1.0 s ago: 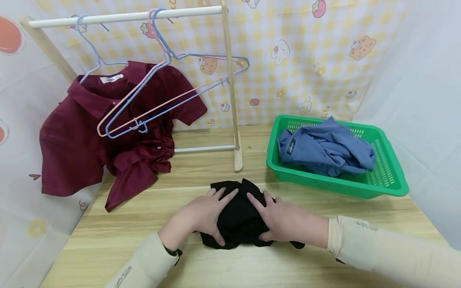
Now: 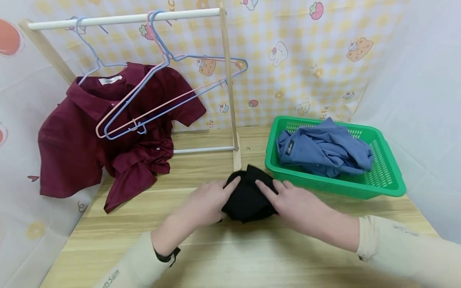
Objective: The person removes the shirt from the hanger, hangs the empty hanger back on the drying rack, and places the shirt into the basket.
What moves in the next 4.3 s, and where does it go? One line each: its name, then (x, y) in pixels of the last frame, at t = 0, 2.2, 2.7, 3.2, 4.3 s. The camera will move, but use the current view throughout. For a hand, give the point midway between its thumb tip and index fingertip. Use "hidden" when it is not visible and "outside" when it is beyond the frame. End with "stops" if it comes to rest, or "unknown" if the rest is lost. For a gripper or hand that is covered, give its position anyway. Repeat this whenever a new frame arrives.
black shirt: (249, 195) (320, 166) (321, 164) (338, 166) (338, 166)
left hand: (231, 196) (303, 167) (303, 162) (253, 151) (123, 123)

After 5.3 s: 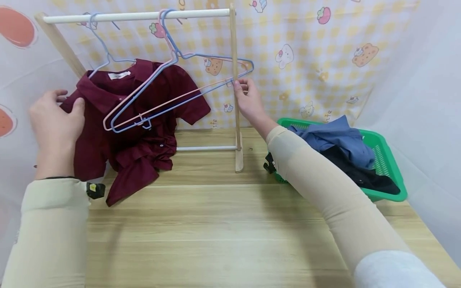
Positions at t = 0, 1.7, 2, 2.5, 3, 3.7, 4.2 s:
maroon shirt: (119, 128) (112, 134) (112, 150) (111, 169) (108, 183) (125, 184) (132, 183)
light blue hanger: (111, 62) (87, 66) (93, 97) (96, 134) (93, 160) (122, 164) (134, 164)
left hand: (63, 91) (42, 108) (51, 137) (51, 176) (38, 200) (64, 204) (74, 201)

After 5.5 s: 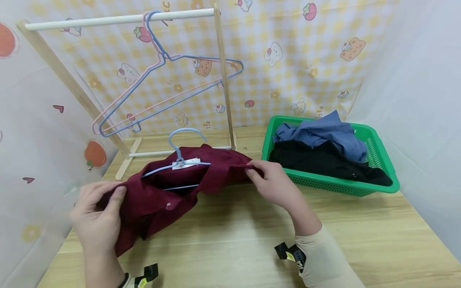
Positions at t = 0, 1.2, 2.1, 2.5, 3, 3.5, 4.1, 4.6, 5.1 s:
maroon shirt: (176, 192) (232, 188) (229, 192) (232, 191) (223, 190) (223, 189) (232, 192) stops
light blue hanger: (180, 165) (255, 152) (267, 161) (266, 164) (255, 158) (258, 158) (282, 168) (291, 164) (288, 165)
left hand: (117, 185) (197, 166) (204, 173) (200, 174) (183, 173) (185, 173) (200, 174) (195, 180) (190, 168)
right hand: (242, 173) (316, 170) (294, 170) (281, 170) (298, 175) (299, 156) (274, 163) (287, 160) (283, 162)

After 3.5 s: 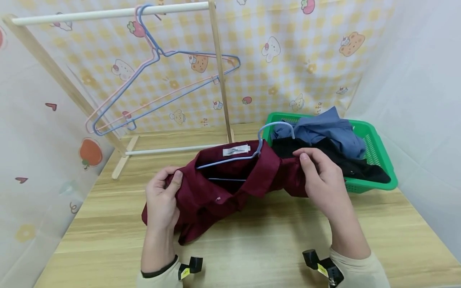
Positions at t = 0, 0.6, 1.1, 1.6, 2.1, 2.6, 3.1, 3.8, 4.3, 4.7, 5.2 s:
maroon shirt: (220, 188) (229, 191) (226, 190) (226, 192) (223, 192) (222, 192) (221, 198) (221, 200) stops
light blue hanger: (255, 157) (279, 166) (288, 163) (285, 164) (282, 165) (284, 164) (268, 170) (245, 174) (222, 172) (203, 171) (169, 162)
left hand: (180, 172) (196, 173) (192, 179) (185, 167) (188, 171) (182, 170) (187, 173) (190, 176) (162, 174) (140, 177) (109, 181)
right hand: (297, 154) (271, 162) (285, 159) (280, 161) (276, 164) (278, 159) (260, 164) (256, 177) (268, 181) (273, 182) (276, 199)

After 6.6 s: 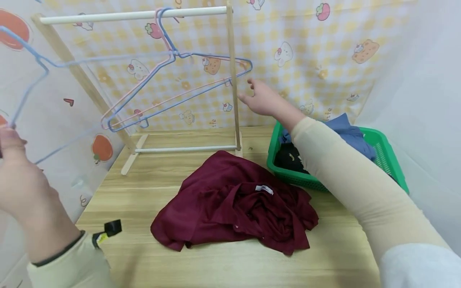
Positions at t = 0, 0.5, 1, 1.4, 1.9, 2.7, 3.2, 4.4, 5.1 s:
maroon shirt: (234, 203) (234, 203) (234, 203) (234, 203) (234, 203) (234, 203) (237, 203) (237, 203) (242, 214)
light blue hanger: (61, 84) (66, 68) (70, 54) (114, 54) (133, 72) (140, 72) stops
right hand: (239, 85) (229, 87) (229, 87) (229, 86) (228, 87) (251, 144) (284, 214) (241, 196) (250, 204)

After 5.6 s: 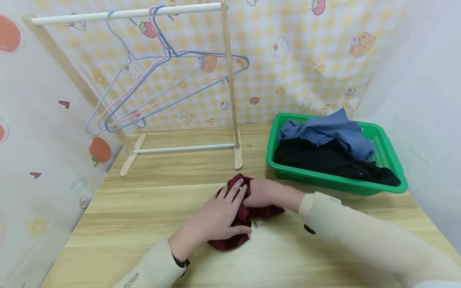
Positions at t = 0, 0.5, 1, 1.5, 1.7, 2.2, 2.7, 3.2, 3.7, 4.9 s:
maroon shirt: (241, 211) (238, 211) (241, 207) (242, 207) (241, 208) (243, 205) (252, 191) (312, 149) (309, 160) hidden
left hand: (247, 207) (233, 220) (242, 204) (246, 202) (246, 200) (239, 206) (251, 190) (301, 140) (295, 155) unknown
right hand: (242, 197) (246, 207) (248, 204) (241, 210) (241, 206) (246, 206) (262, 194) (311, 159) (309, 163) unknown

